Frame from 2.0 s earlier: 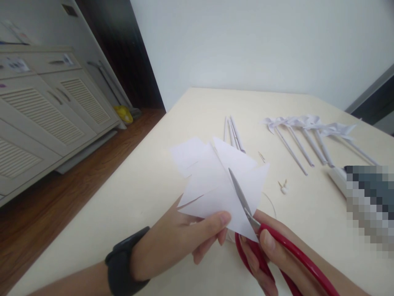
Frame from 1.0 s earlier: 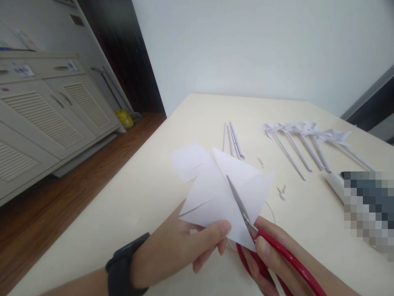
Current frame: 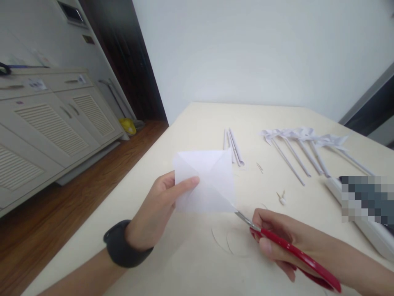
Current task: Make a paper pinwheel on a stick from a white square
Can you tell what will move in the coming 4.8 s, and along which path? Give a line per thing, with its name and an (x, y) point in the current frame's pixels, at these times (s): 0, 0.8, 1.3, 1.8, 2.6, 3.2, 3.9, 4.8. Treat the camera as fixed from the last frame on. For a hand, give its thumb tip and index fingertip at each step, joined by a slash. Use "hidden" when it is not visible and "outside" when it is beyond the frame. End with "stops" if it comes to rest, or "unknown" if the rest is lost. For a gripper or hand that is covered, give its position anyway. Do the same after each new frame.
white paper square with diagonal cuts: (205, 181) (232, 211) (239, 236) (234, 264) (233, 261) (233, 268) (248, 266) (236, 272)
red-handled scissors: (268, 236) (262, 210) (257, 215) stops
left hand: (201, 181)/(208, 172) (228, 211)/(233, 216) (239, 229)/(245, 227) (239, 233)/(249, 227) (239, 231)/(236, 223) (239, 231)/(234, 233) (237, 238)/(238, 231) (239, 229)/(242, 237)
right hand: (255, 242)/(267, 245) (269, 200)/(261, 199) (260, 206)/(261, 213) (251, 227)/(243, 228) (248, 227)/(245, 227) (245, 231)/(240, 230) (250, 229)/(249, 228) (254, 233)/(238, 229)

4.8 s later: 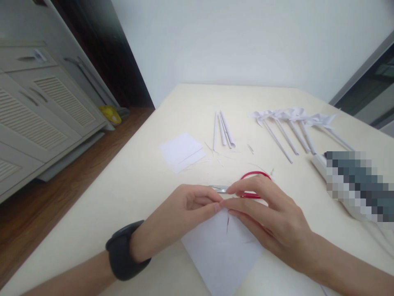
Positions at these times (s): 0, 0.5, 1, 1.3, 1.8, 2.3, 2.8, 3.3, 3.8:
left hand: (225, 205)/(229, 212) (223, 199)/(223, 204) (227, 211)/(228, 218) (224, 206)/(226, 216) (226, 207)/(226, 212) stops
right hand: (240, 207)/(224, 206) (242, 210)/(218, 199) (236, 207)/(229, 207) (232, 209)/(229, 207) (232, 205)/(231, 208) (234, 207)/(233, 211) (232, 208)/(232, 212) (232, 206)/(231, 212) (233, 209)/(235, 215)

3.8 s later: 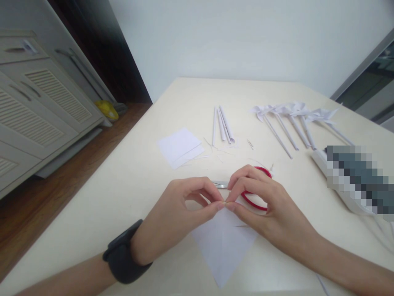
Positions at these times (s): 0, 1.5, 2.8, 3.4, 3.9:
white paper square with diagonal cuts: (223, 233) (225, 237) (237, 237) (237, 235) (238, 230)
left hand: (223, 202)/(225, 208) (222, 204)/(224, 207) (230, 213)/(227, 208) (231, 210)/(226, 211) (231, 203)/(229, 208)
right hand: (232, 205)/(234, 210) (233, 206)/(230, 206) (236, 210)/(232, 211) (236, 213)/(237, 214) (239, 202)/(237, 203)

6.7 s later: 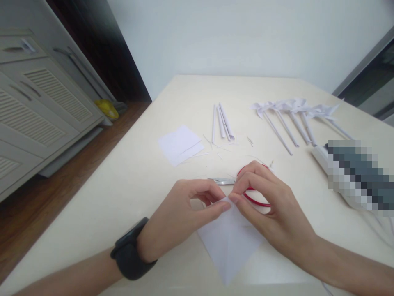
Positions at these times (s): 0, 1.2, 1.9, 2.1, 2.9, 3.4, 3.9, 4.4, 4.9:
white paper square with diagonal cuts: (228, 231) (229, 236) (225, 231) (224, 231) (224, 234) (222, 232) (219, 231) (219, 233) (223, 225)
left hand: (228, 202)/(230, 210) (230, 204)/(230, 213) (229, 200)/(226, 211) (228, 199)/(227, 211) (223, 197)/(223, 204) (224, 197)/(225, 202) (221, 199)/(225, 204) (221, 199)/(225, 203) (226, 195)/(224, 200)

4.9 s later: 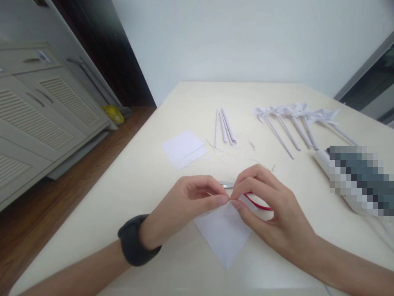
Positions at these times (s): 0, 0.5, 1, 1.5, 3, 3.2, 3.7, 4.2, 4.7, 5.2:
white paper square with diagonal cuts: (227, 225) (223, 227) (228, 241) (232, 233) (232, 229) (234, 230) (242, 234) (228, 262) (215, 263) (239, 253)
left hand: (229, 197)/(227, 202) (233, 207)/(230, 202) (234, 212)/(228, 210) (231, 216)/(232, 215) (229, 227)/(228, 223) (230, 227)/(229, 225) (230, 222)/(232, 226) (236, 246)/(241, 242) (236, 227)/(241, 209) (233, 223)/(238, 219)
right hand: (241, 201)/(235, 203) (241, 204)/(236, 205) (239, 210)/(237, 210) (239, 213)/(244, 201) (237, 218)/(245, 199) (236, 218)/(243, 200) (246, 200)/(240, 205) (238, 247)/(237, 240) (237, 227)/(237, 229) (240, 214)/(240, 216)

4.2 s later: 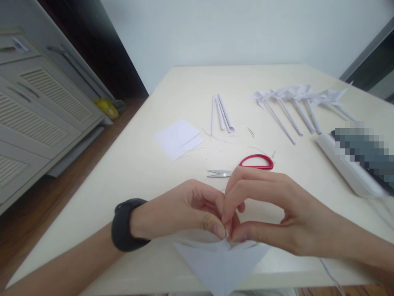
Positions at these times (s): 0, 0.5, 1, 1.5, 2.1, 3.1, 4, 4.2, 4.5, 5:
white paper square with diagonal cuts: (222, 256) (208, 257) (235, 245) (230, 251) (226, 247) (214, 232) (198, 216) (193, 210) (190, 204) (192, 208)
red-handled scissors: (242, 173) (242, 173) (242, 173) (242, 173) (242, 173) (242, 173) (244, 173) (242, 175) (243, 175) (240, 163)
left hand: (232, 237)/(237, 234) (232, 218)/(237, 198) (229, 214)/(234, 209) (231, 203)/(226, 211) (227, 205)/(228, 217) (227, 194)/(227, 198) (215, 182)/(218, 186) (208, 172)/(210, 178) stops
right hand: (233, 239)/(232, 232) (232, 218)/(233, 220) (237, 204)/(237, 206) (233, 203)/(233, 201) (232, 199)/(237, 203) (233, 191)/(234, 195) (246, 176)/(242, 172) (256, 168)/(246, 164) (256, 179)/(250, 171) (250, 177)/(247, 166)

